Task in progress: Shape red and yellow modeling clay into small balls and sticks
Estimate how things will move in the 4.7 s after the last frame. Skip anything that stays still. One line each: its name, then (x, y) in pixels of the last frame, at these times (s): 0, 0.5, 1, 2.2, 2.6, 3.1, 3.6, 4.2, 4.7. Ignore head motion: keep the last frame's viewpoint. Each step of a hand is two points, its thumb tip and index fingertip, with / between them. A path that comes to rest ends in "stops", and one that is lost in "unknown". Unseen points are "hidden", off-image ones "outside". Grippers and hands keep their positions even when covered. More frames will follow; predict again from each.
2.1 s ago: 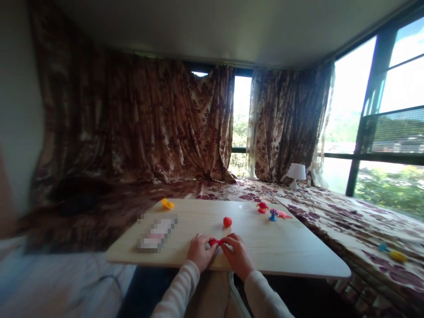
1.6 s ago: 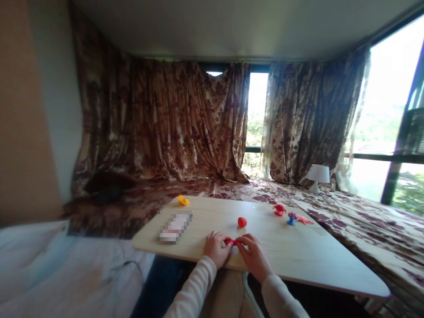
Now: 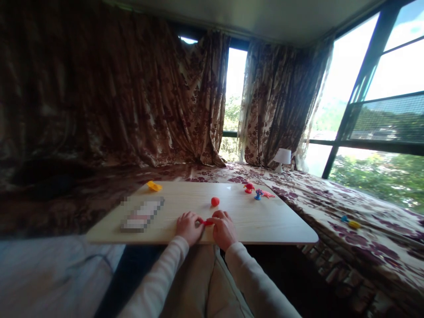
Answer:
right hand: (217, 225)/(205, 222) (216, 226)/(202, 224) (219, 224)/(208, 218) (210, 223)/(207, 222) (207, 223)/(206, 223) (209, 223)/(206, 222) (211, 220)/(208, 220) stops

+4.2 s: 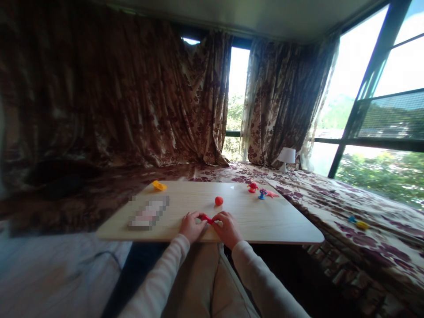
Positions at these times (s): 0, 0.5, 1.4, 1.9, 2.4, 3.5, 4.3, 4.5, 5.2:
right hand: (213, 221)/(211, 222) (217, 221)/(209, 215) (218, 224)/(206, 212) (217, 225)/(205, 214) (215, 219)/(212, 220) (219, 226)/(205, 222) (216, 226)/(201, 222) (218, 225)/(203, 222) (216, 219)/(214, 224)

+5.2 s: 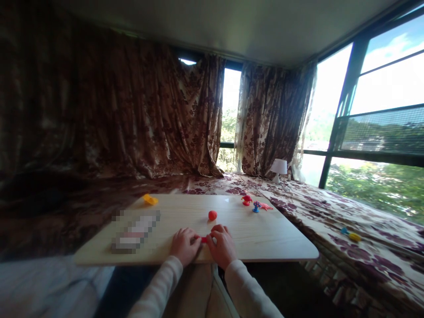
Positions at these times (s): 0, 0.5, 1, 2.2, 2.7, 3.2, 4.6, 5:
left hand: (199, 238)/(199, 241) (195, 237)/(199, 232) (199, 242)/(205, 236) (197, 240)/(199, 239) (198, 240)/(199, 239) (197, 240)/(199, 239) (199, 244)/(202, 243) (199, 243)/(201, 242)
right hand: (209, 236)/(207, 242) (219, 242)/(206, 234) (218, 243)/(204, 236) (217, 244)/(201, 237) (213, 241)/(200, 239) (209, 239)/(205, 239) (213, 245)/(204, 242) (215, 246)/(202, 241)

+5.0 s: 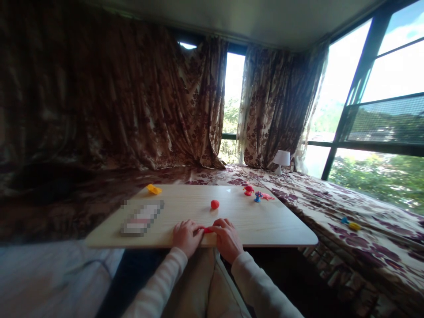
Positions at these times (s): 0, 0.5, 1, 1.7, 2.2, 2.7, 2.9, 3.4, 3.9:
right hand: (217, 232)/(205, 227) (211, 233)/(204, 234) (206, 234)/(203, 236) (213, 232)/(200, 228) (212, 225)/(208, 226) (213, 226)/(206, 223) (216, 228)/(204, 226) (219, 225)/(207, 219) (220, 222)/(212, 218)

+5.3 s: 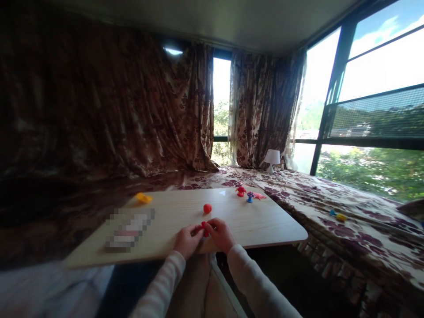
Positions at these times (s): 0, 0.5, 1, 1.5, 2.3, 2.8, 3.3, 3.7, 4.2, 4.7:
red clay stick: (205, 230) (204, 227) (202, 226) (204, 228) (204, 224) (202, 226) (201, 226) (190, 223) (185, 224) (182, 223)
left hand: (205, 230)/(206, 230) (203, 227)/(204, 227) (197, 222)/(200, 222) (200, 222)/(203, 227) (198, 223)/(200, 219) (199, 229)/(200, 223) (199, 229)/(200, 222) (188, 227)/(189, 223) (187, 222)/(182, 221) (177, 223)/(182, 215)
right hand: (204, 223)/(204, 229) (205, 224)/(203, 231) (205, 230)/(201, 227) (205, 229)/(202, 228) (207, 224)/(205, 224) (205, 230)/(203, 223) (205, 231)/(202, 226) (207, 230)/(205, 215) (212, 223)/(207, 216) (212, 224)/(206, 219)

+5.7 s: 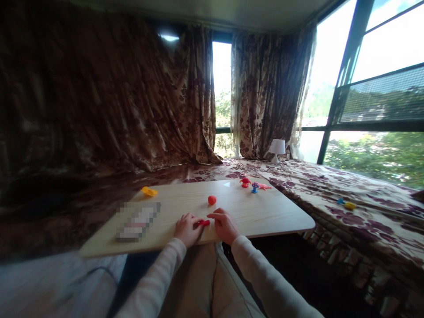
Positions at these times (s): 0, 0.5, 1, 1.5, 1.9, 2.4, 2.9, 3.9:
red clay stick: (204, 223) (204, 222) (189, 212) stops
orange-red clay ball: (212, 200) (212, 200) (211, 200) (208, 196) (202, 192) (187, 200) stops
yellow clay lump: (149, 192) (149, 192) (149, 192) (149, 192) (149, 192) (149, 192) (152, 190) (204, 209)
left hand: (204, 223)/(203, 222) (202, 224)/(203, 222) (191, 212)/(189, 213) (188, 201)/(190, 199) (201, 191)/(202, 195) (173, 191)/(171, 189) (155, 186)/(152, 187) (210, 209)/(206, 207)
right hand: (217, 220)/(205, 217) (217, 222)/(206, 222) (214, 200)/(210, 193) (207, 200)/(206, 194) (204, 196)/(202, 188) (215, 200)/(211, 200) (210, 207)/(204, 200) (206, 211)/(206, 210)

